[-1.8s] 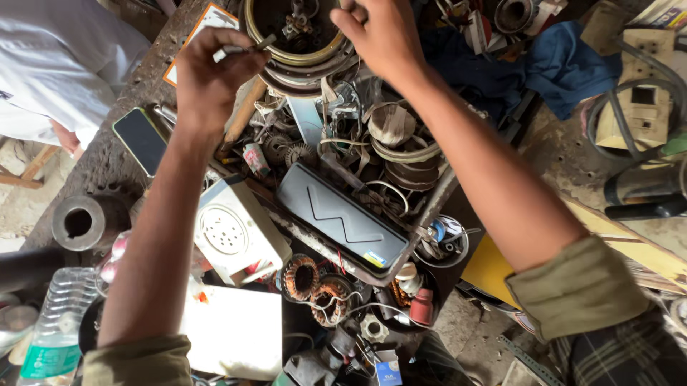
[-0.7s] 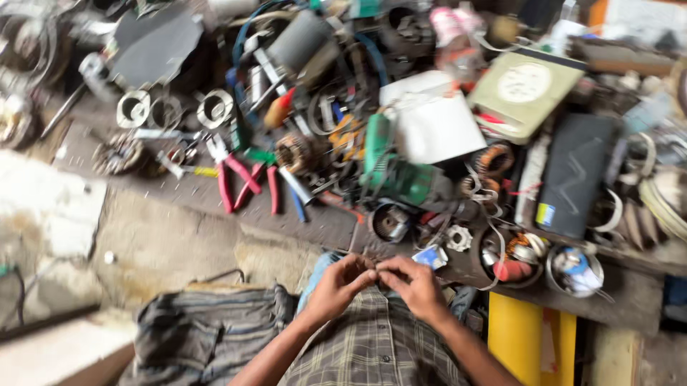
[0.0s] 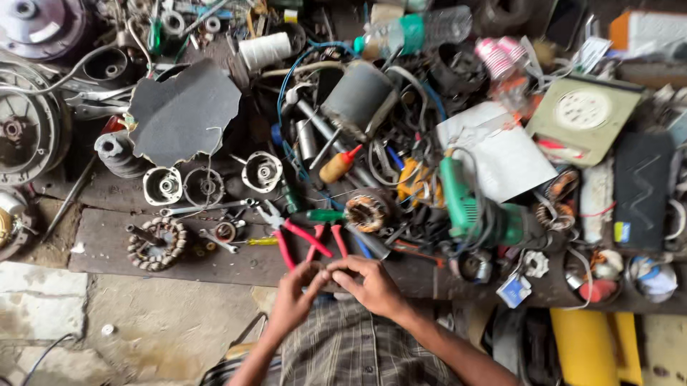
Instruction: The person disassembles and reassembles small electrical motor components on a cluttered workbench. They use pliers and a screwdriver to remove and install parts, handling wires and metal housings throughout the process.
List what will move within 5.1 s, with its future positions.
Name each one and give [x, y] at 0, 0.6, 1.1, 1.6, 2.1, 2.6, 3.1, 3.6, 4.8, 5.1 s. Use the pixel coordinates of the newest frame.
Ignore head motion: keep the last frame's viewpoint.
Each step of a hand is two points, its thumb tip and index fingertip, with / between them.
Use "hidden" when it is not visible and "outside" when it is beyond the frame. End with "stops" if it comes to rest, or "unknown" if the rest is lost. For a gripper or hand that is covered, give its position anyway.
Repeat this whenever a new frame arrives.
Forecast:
small black round tin of parts: [459, 70] [459, 70] [518, 40] [411, 186] [399, 226] [395, 242] [398, 228] [470, 92] [495, 64] [478, 50]
left hand: [326, 277]/[325, 272] [280, 233]/[285, 238] [276, 228]/[283, 232] [352, 205]/[371, 201] [361, 232]/[377, 229] [367, 248]/[378, 245] [362, 234]/[372, 236] [449, 98]/[445, 107] [505, 36]/[503, 38] [493, 123]/[479, 124]
right hand: [334, 279]/[329, 272] [443, 121]/[453, 114] [503, 91]/[517, 81] [432, 233]/[427, 224] [436, 250]/[442, 231] [423, 279]/[421, 266] [480, 235]/[468, 230] [501, 244]/[488, 235] [517, 219]/[517, 208] [503, 220]/[501, 204]

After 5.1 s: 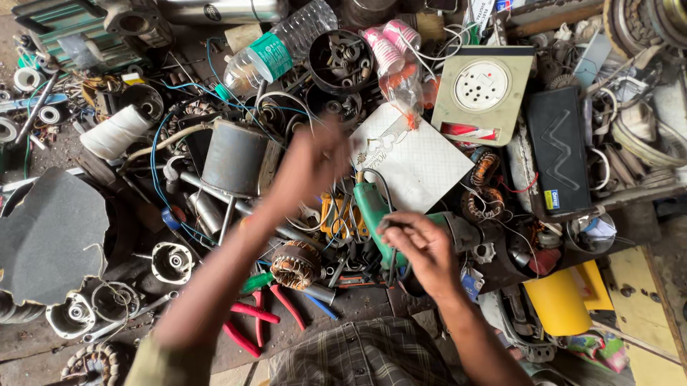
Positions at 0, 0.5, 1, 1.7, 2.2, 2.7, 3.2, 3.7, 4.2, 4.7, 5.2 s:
torn grey sandpaper sheet: [52, 236] [52, 236] [52, 236] [52, 236] [52, 236] [50, 242] [180, 135] [219, 154] stops
thin metal bolt: hidden hidden hidden hidden hidden hidden hidden hidden [95, 383] [65, 384] [67, 372]
left hand: [348, 149]/[337, 154] [277, 353]/[271, 343] outside outside outside outside outside outside outside [68, 382]/[104, 365] outside
right hand: [392, 236]/[387, 220] [285, 345]/[273, 336] outside/[214, 385] outside outside [102, 267]/[107, 241] [228, 134]/[228, 129] [77, 368]/[62, 376] [108, 378]/[96, 372] outside [65, 334]/[59, 314]

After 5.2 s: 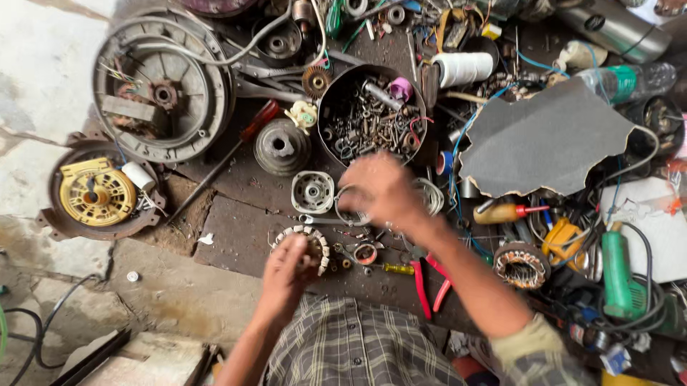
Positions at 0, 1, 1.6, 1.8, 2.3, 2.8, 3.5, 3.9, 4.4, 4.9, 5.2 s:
large round tin of screws: [371, 118] [371, 118] [371, 118] [371, 118] [371, 118] [371, 118] [371, 118] [371, 118] [371, 118] [357, 113] [359, 116]
short shiny metal tube: [382, 95] [383, 51] hidden hidden hidden hidden hidden hidden hidden hidden hidden
thin metal bolt: [304, 228] [260, 207] [261, 204] [262, 203] [261, 202] [265, 203] [264, 200] [264, 204] [260, 204] [263, 200] [263, 198]
left hand: [301, 239]/[310, 252] [258, 210]/[250, 212] [259, 207]/[250, 210] [259, 206]/[250, 209] [257, 207]/[248, 210] [261, 206]/[252, 209] [259, 205]/[250, 209] [260, 207]/[251, 212] [255, 208]/[247, 212] [259, 202]/[251, 206] [260, 201]/[252, 204]
right hand: [346, 202]/[349, 184] [387, 67]/[394, 62] [376, 106]/[372, 105] [358, 131]/[355, 119] [339, 121]/[346, 112] [391, 155]/[384, 130] [359, 131]/[355, 116] [362, 118]/[363, 106] [357, 132]/[340, 100] [315, 168]/[324, 140] [331, 162]/[320, 158]

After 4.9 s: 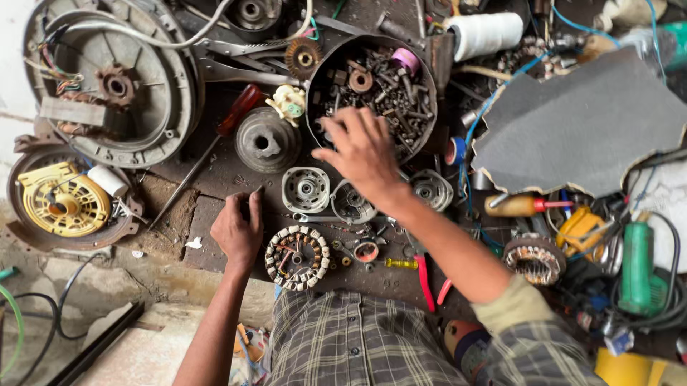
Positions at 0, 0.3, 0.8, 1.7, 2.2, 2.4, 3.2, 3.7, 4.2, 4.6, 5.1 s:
large round tin of screws: [371, 99] [374, 102] [362, 122] [368, 126] stops
pink plastic cap: [405, 60] [405, 60] [405, 60] [405, 60] [352, 142] [339, 128] stops
thin metal bolt: [259, 190] [258, 189] [259, 190] [260, 190] [261, 189] [260, 189] [231, 246] [309, 284] [269, 290] [278, 286] [291, 285]
left hand: [254, 193]/[245, 197] [256, 192]/[247, 196] [255, 193]/[246, 196] [257, 194]/[248, 198] [257, 195]/[248, 198] [257, 194]/[248, 198] [228, 254]/[239, 260] [297, 296]/[300, 289] [263, 294]/[269, 286] [253, 269]/[260, 261] [275, 255]/[275, 233]
right hand: [318, 159]/[329, 125] [337, 152]/[323, 148] [341, 124]/[359, 77] [357, 143]/[365, 124] [360, 147]/[353, 124] [352, 118]/[357, 90] [362, 54]/[365, 53] [325, 278]/[322, 269] [275, 306]/[273, 297] [285, 287]/[284, 268] [296, 295]/[297, 275]

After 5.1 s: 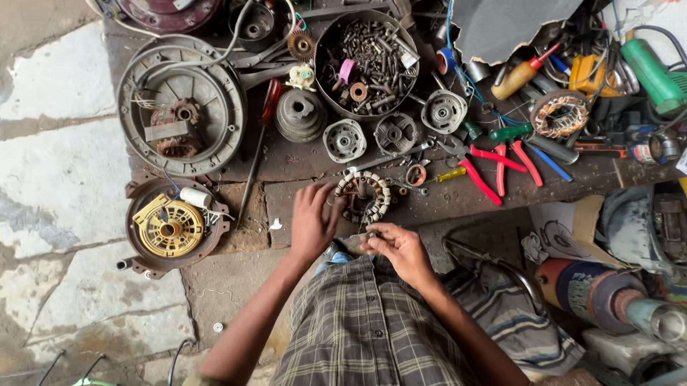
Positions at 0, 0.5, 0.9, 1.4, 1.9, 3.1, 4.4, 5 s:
white-wound fan stator with shaft: [363, 197] [335, 151] [291, 88] [298, 96] stops
squarish metal motor end cover: [343, 140] [343, 140] [343, 140] [343, 140] [343, 140] [316, 224] [259, 256] [275, 254]
thin metal bolt: [365, 234] [394, 214] [387, 217] [376, 215] [377, 220] [327, 238] hidden hidden
left hand: [342, 204]/[335, 185] [337, 154]/[332, 148] [293, 78]/[282, 80] [297, 87]/[290, 85] [312, 123]/[298, 105] [314, 235]/[307, 216] [264, 252]/[270, 232] [278, 244]/[286, 230]
right hand: [373, 239]/[367, 225] [401, 227]/[394, 216] [392, 231]/[386, 222] [377, 231]/[374, 222] [378, 235]/[377, 226] [330, 245]/[327, 231] [306, 212]/[300, 205] [298, 253]/[293, 242]

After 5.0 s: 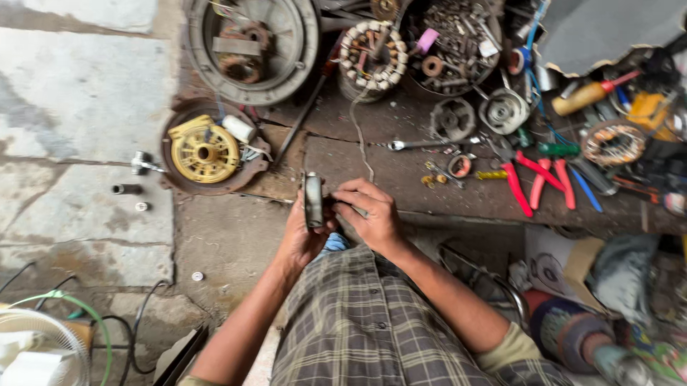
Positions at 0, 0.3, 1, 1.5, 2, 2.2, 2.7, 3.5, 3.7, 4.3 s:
squarish metal motor end cover: [313, 200] [317, 203] [320, 217] [342, 208] [376, 207] [373, 204] [358, 209] [358, 219] stops
left hand: [312, 194]/[320, 183] [315, 199]/[323, 189] [315, 216]/[326, 217] [335, 208]/[343, 217] [361, 203]/[370, 212] [356, 201]/[368, 208] [346, 204]/[356, 207] [341, 203]/[352, 208] [336, 200]/[348, 208] [345, 202]/[354, 203]
right hand: [336, 206]/[335, 193] [339, 210]/[341, 197] [335, 221]/[340, 210] [364, 216]/[362, 209] [387, 219]/[398, 209] [384, 215]/[395, 206] [380, 221]/[380, 214] [367, 226]/[378, 226] [367, 228]/[372, 219] [365, 225]/[370, 229]

